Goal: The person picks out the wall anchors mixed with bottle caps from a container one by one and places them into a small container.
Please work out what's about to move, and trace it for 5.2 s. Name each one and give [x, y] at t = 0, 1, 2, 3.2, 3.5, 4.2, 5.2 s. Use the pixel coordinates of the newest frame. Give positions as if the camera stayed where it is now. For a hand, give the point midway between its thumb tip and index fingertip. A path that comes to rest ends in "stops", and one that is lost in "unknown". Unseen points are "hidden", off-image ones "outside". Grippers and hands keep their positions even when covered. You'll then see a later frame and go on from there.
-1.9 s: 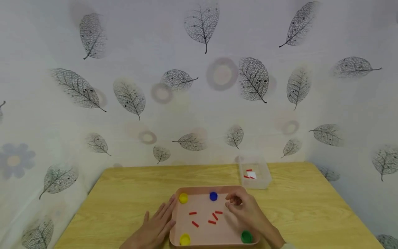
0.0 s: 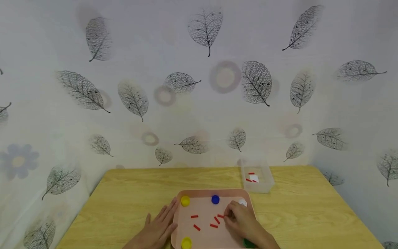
red wall anchor: [221, 216] [224, 209] [240, 189] [252, 169] [253, 169] [252, 170] [248, 176]
right hand: [225, 219] [226, 206] [244, 193] [256, 173] stops

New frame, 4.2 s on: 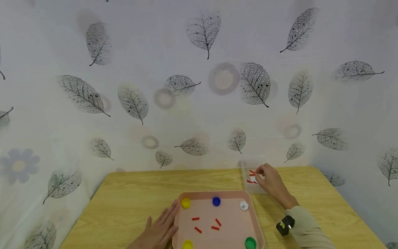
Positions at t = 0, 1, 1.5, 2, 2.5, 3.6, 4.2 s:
right hand: [256, 175] [254, 174] [249, 181] [245, 190] [234, 201] [221, 219] [220, 224]

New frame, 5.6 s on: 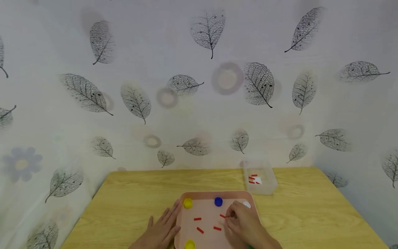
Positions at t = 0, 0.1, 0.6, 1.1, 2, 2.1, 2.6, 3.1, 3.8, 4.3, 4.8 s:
red wall anchor: [223, 216] [223, 215] [229, 207] [237, 196] [253, 178] [253, 178] [259, 176] [263, 176] [262, 177] [258, 183] [258, 183]
right hand: [227, 220] [227, 219] [233, 210] [240, 200] [255, 184] [257, 182] [262, 180] stops

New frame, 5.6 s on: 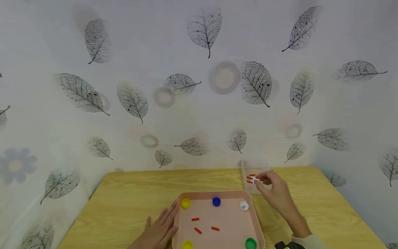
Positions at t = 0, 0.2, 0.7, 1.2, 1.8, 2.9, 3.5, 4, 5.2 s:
red wall anchor: [215, 228] [215, 228] [215, 228] [215, 228] [215, 228] [214, 228] [214, 228] [215, 222] [224, 205]
right hand: [256, 180] [252, 181] [237, 191] [219, 207] [217, 221] [217, 231] [217, 231] [217, 225] [229, 210]

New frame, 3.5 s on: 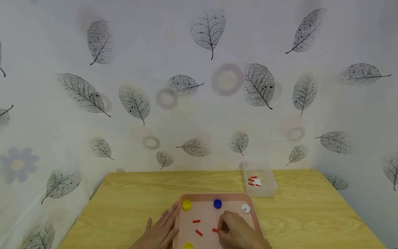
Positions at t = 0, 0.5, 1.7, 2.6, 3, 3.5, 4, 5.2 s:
red wall anchor: [215, 230] [217, 225] [226, 208] [241, 194] [246, 189] [251, 186] [254, 181] [253, 173]
right hand: [218, 234] [219, 228] [231, 212] [245, 197] [250, 193] [254, 191] [259, 184] [256, 176]

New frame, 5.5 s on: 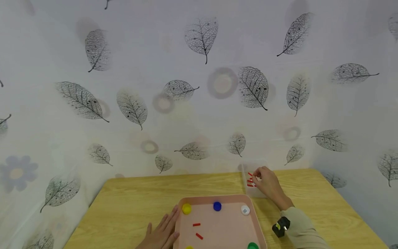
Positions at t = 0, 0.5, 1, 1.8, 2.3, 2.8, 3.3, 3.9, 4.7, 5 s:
right hand: [254, 178] [254, 177] [253, 176] [250, 182] [241, 187] [231, 197] [217, 208] [206, 225] [202, 238] [201, 239]

